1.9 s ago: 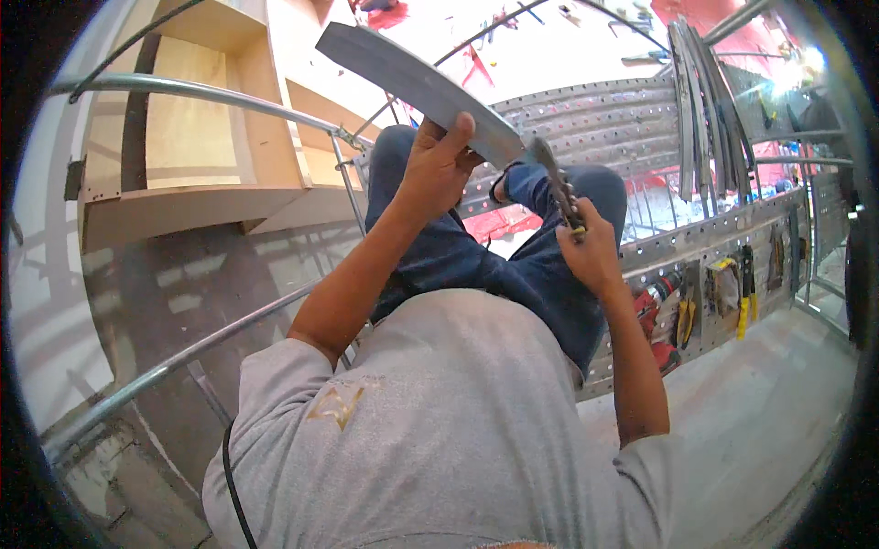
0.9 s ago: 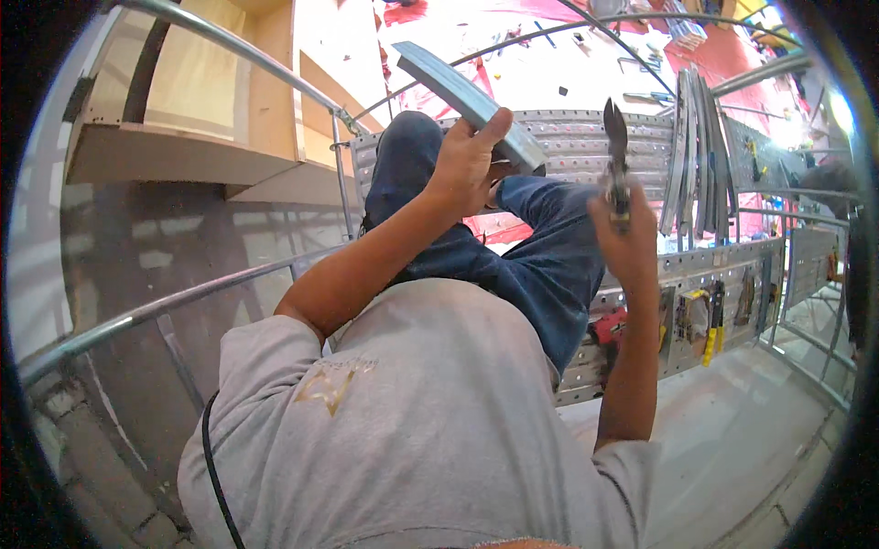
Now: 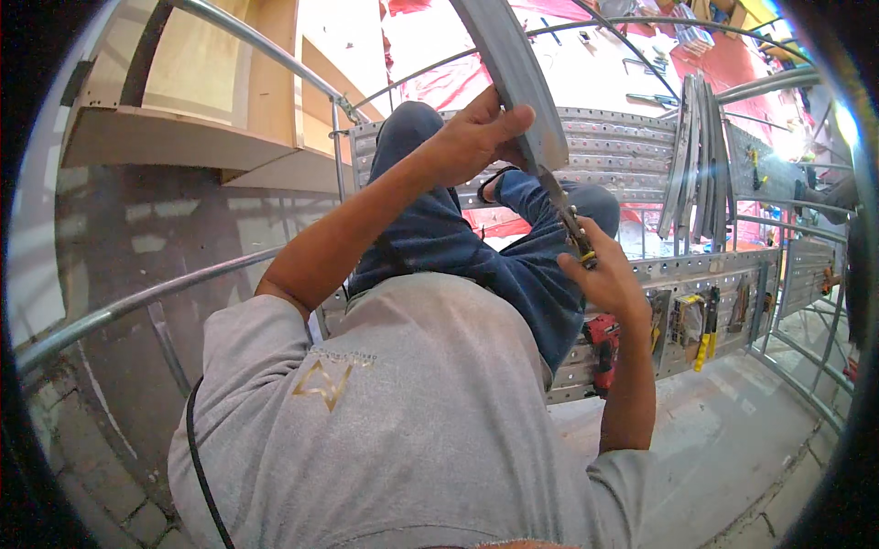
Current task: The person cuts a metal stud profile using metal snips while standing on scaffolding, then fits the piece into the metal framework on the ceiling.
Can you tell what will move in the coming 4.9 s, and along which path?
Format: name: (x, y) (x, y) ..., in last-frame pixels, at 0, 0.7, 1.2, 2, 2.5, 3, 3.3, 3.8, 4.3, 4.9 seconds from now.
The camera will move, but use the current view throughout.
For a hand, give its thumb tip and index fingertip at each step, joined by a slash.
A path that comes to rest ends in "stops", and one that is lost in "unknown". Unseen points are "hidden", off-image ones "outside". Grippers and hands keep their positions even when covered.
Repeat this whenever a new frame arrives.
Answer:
short grey metal stud piece: (514, 69) (528, 59) (572, 91) (474, 61) (461, 67) (515, 177) (498, 210) (491, 79) (544, 66) (510, 62)
yellow-handled metal snips: (573, 226) (565, 216) (552, 203) (580, 205) (584, 205) (581, 226) (581, 255) (621, 198) (658, 177) (655, 182)
left hand: (529, 110)/(532, 96) (539, 119)/(546, 100) (550, 142)/(546, 114) (534, 95)/(526, 105) (540, 107)/(527, 111) (529, 174)/(545, 150) (513, 181)/(543, 167) (527, 102)/(526, 111) (544, 111)/(562, 94) (555, 137)/(564, 115)
right hand: (565, 260)/(573, 224) (562, 240)/(564, 213) (555, 220)/(561, 203) (573, 231)/(604, 198) (575, 231)/(607, 198) (572, 260)/(576, 235) (592, 300)/(560, 281) (592, 225)/(612, 204) (606, 195)/(608, 172) (612, 174)/(605, 162)

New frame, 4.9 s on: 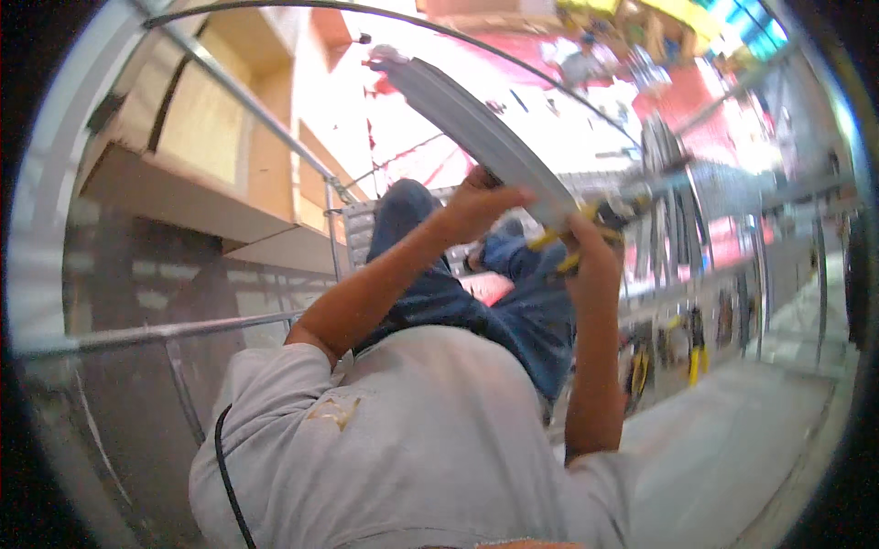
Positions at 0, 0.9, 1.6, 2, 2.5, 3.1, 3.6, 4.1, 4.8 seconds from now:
short grey metal stud piece: (483, 137) (546, 177) (519, 208) (526, 218) (521, 227) (549, 201) (534, 218) (522, 223) (510, 245)
yellow-handled metal snips: (611, 217) (599, 268) (593, 236) (602, 245) (589, 254) (616, 254) (580, 267) (574, 280) (599, 290)
left hand: (523, 195)/(529, 175) (542, 112)/(552, 118) (587, 172)/(569, 181) (587, 182)/(568, 194) (582, 206)/(561, 208) (576, 220)/(540, 214) (562, 239)/(521, 230) (552, 241)/(516, 240) (587, 247)/(553, 240)
right hand: (574, 218)/(568, 210) (556, 269)/(568, 257) (573, 261)/(592, 226) (578, 270)/(597, 239) (570, 278)/(589, 246) (606, 282)/(620, 249) (584, 300)/(590, 268) (564, 306)/(572, 283) (579, 316)/(597, 285)

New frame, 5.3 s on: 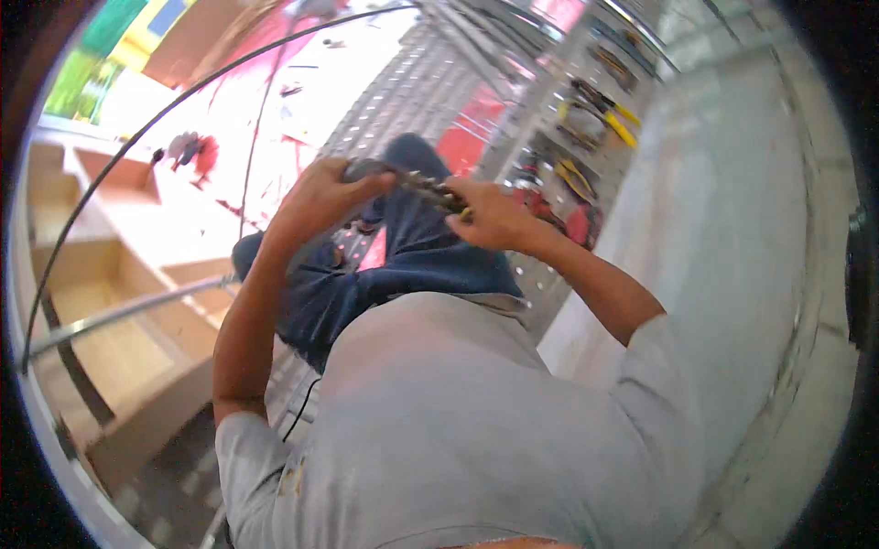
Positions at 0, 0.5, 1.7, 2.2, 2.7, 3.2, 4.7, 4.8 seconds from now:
short grey metal stud piece: (360, 174) (340, 206) (355, 123) (275, 124) (148, 44) hidden hidden hidden
yellow-handled metal snips: (437, 194) (588, 177) (589, 166) stops
left hand: (393, 183)/(362, 202) (358, 128)/(365, 171) (327, 76)/(331, 56) (267, 144)/(267, 138) (142, 48)/(152, 43) unknown
right hand: (452, 220)/(445, 194) (588, 208)/(594, 177) (404, 172)/(390, 141) (362, 147)/(358, 119) unknown

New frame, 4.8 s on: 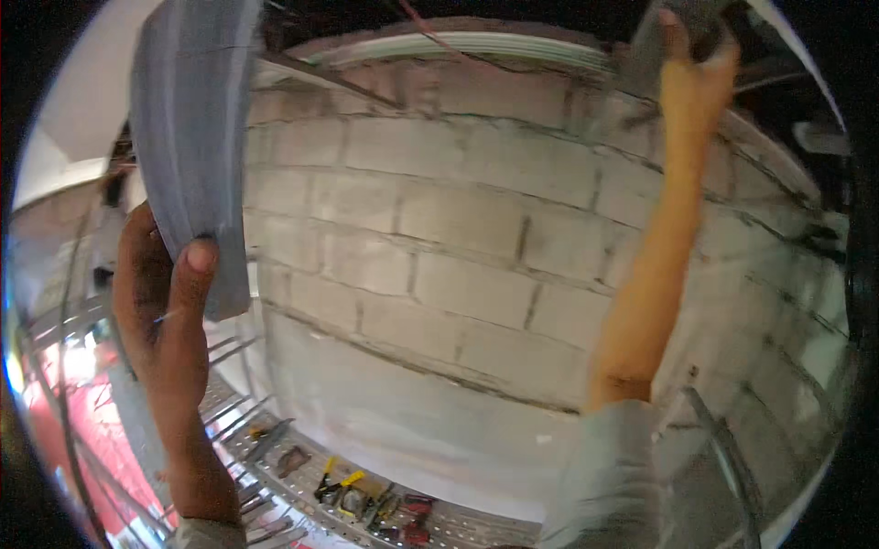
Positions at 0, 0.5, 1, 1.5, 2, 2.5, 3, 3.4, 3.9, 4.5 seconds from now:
short grey metal stud piece: (195, 137) (679, 136) (779, 122) (777, 67) (779, 64) (775, 59) (775, 60) (781, 65) (779, 59) (789, 72)
left hand: (189, 242)/(166, 194) (586, 165)/(596, 104) (776, 140)/(795, 117) (793, 132)/(764, 80) unknown
right hand: (667, 2)/(723, 16) (672, 27)/(704, 19) (829, 156)/(799, 130) unknown

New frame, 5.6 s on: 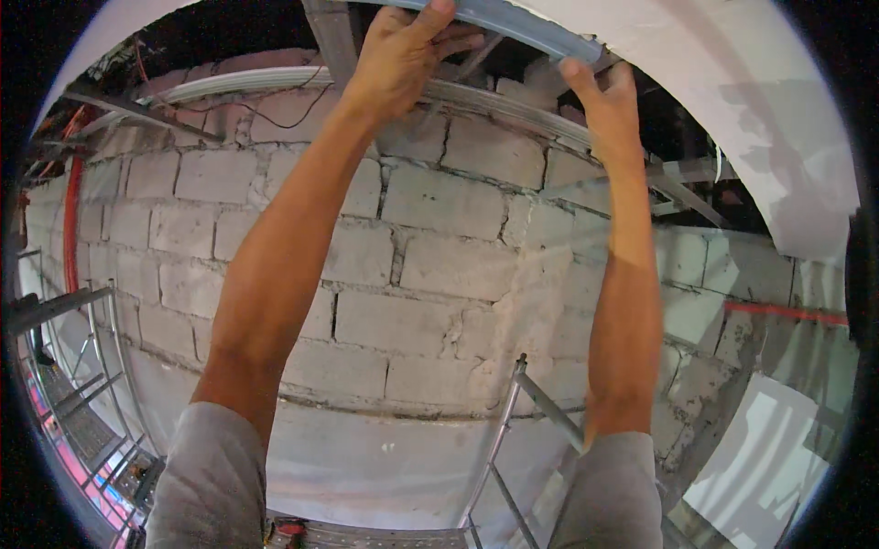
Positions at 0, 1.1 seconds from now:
short grey metal stud piece: (494, 18) (519, 17)
right hand: (563, 58)/(583, 51) (542, 43)/(603, 48)

